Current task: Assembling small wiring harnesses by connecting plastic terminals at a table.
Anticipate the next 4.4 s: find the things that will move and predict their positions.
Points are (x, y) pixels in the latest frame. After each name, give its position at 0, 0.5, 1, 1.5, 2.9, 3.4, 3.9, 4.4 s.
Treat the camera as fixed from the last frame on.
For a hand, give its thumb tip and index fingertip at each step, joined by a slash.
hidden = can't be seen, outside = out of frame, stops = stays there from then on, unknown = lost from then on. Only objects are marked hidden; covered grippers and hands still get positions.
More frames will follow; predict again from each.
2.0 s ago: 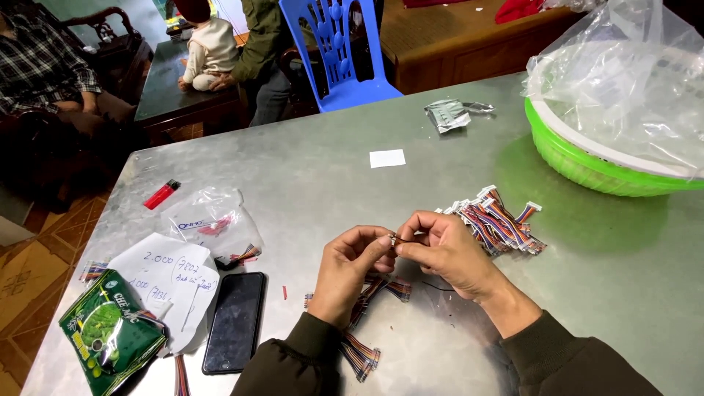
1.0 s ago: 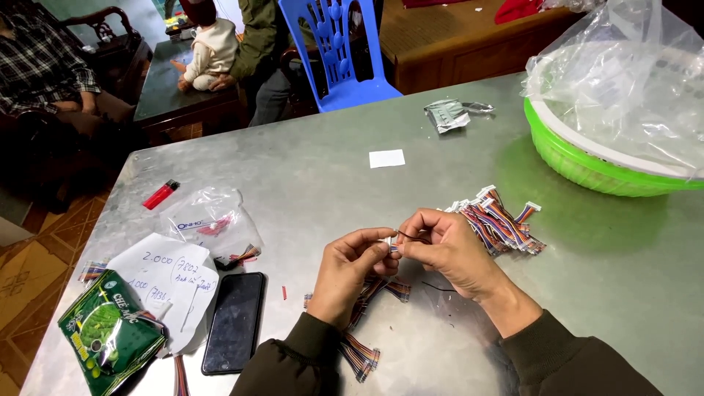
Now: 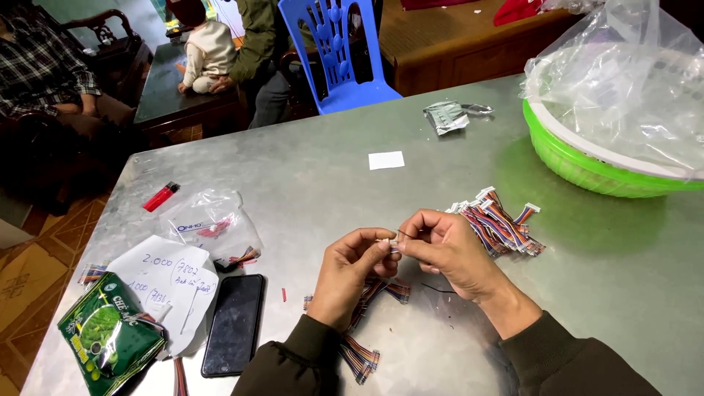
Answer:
multicolored wire harness with white connector: (395, 245) (394, 245) (394, 246) (393, 246) (447, 273) hidden hidden hidden
small bunch of multicolored wires: (355, 354) (355, 354) (355, 354) (355, 354) (355, 354) (370, 295) stops
left hand: (388, 242)/(393, 235) (385, 248)/(391, 233) (386, 246)/(392, 232) (388, 248)/(395, 233) (236, 219)/(292, 230) (301, 210)/(325, 226) (364, 264)/(373, 250) (356, 246)/(354, 240)
right hand: (394, 248)/(406, 246) (394, 252)/(408, 249) (393, 252)/(408, 249) (393, 249)/(406, 247) (338, 321)/(341, 281) (370, 266)/(359, 250) (409, 266)/(393, 251) (387, 245)/(391, 240)

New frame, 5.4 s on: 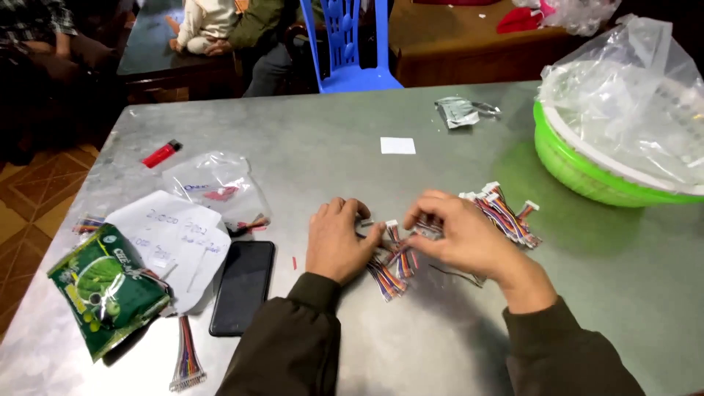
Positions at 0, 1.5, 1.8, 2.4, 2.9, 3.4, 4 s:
multicolored wire harness with white connector: (400, 251) (387, 234) (388, 232) (391, 221) (417, 206) (423, 213) (418, 207)
left hand: (380, 228)/(364, 220) (355, 226)/(367, 195) (373, 239)/(366, 193) (368, 242)/(364, 207) (409, 226)/(404, 230) (418, 235)/(406, 217) (405, 229)/(405, 230)
right hand: (409, 245)/(410, 233) (403, 241)/(392, 238) (402, 245)/(393, 244) (402, 229)/(396, 228) (414, 209)/(411, 208) (419, 205)/(422, 212) (404, 210)/(409, 220)

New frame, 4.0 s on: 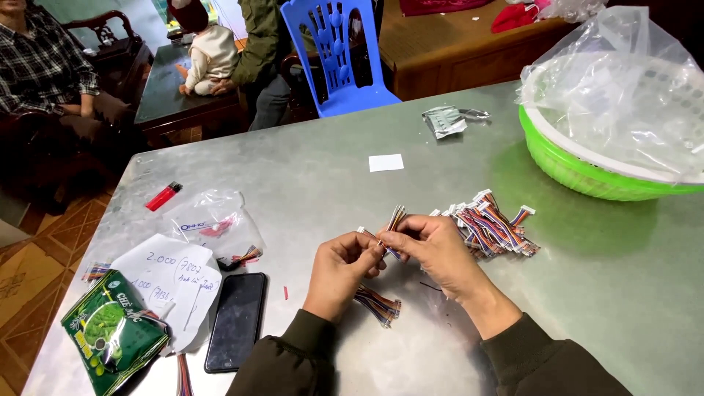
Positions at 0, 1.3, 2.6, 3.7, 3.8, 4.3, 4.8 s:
multicolored wire harness with white connector: (393, 228) (410, 229) (378, 235) (380, 237) (380, 237) (383, 237) (387, 240)
left hand: (383, 250)/(383, 251) (385, 264)/(382, 251) (365, 232)/(372, 221) (367, 234)/(376, 230) (369, 231)/(377, 230) (375, 233)/(377, 233) (377, 243)/(380, 226)
right hand: (378, 232)/(384, 241) (398, 218)/(402, 220) (383, 244)/(390, 241) (381, 248)/(382, 247) (383, 247)/(383, 247) (379, 248)/(384, 246) (390, 246)/(394, 243)

